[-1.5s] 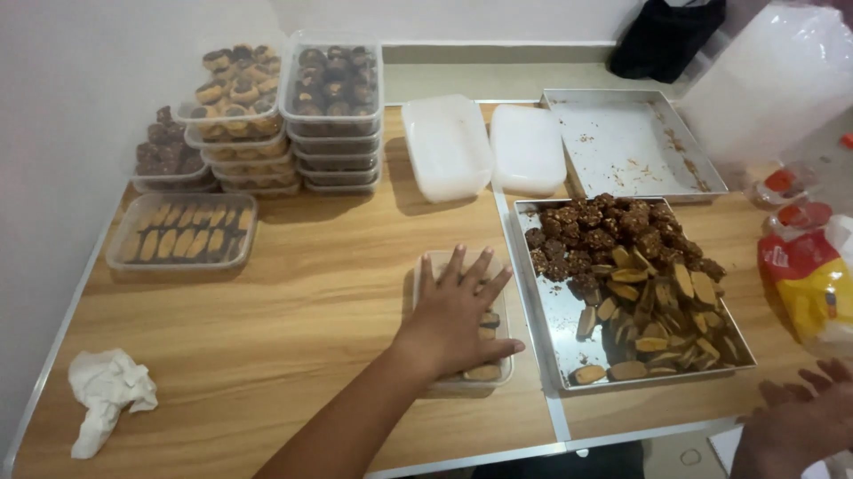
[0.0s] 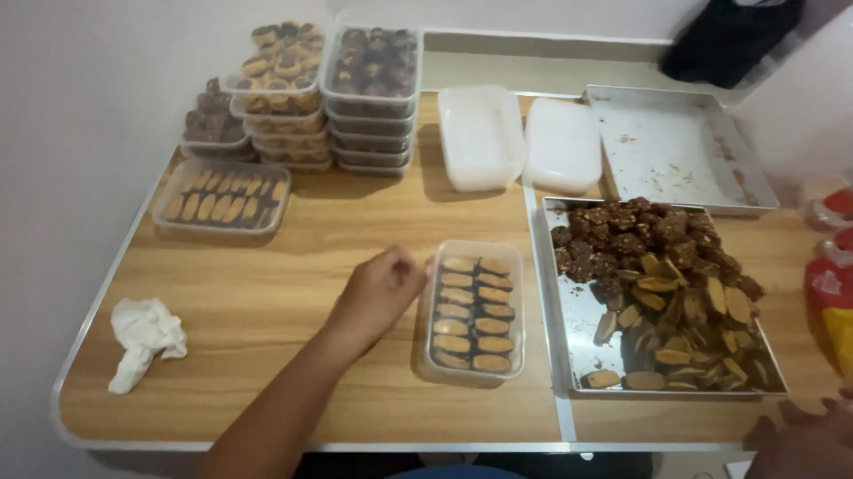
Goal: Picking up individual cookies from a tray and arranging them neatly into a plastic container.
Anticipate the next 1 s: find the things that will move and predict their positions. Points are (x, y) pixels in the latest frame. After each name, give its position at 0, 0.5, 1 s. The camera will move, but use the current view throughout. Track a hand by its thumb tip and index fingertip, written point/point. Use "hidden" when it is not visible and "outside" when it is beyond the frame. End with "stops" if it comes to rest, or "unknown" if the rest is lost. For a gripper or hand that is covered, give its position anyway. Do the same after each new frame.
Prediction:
left hand: (431, 265)/(410, 285) (437, 352)/(429, 367) (498, 331)/(468, 250)

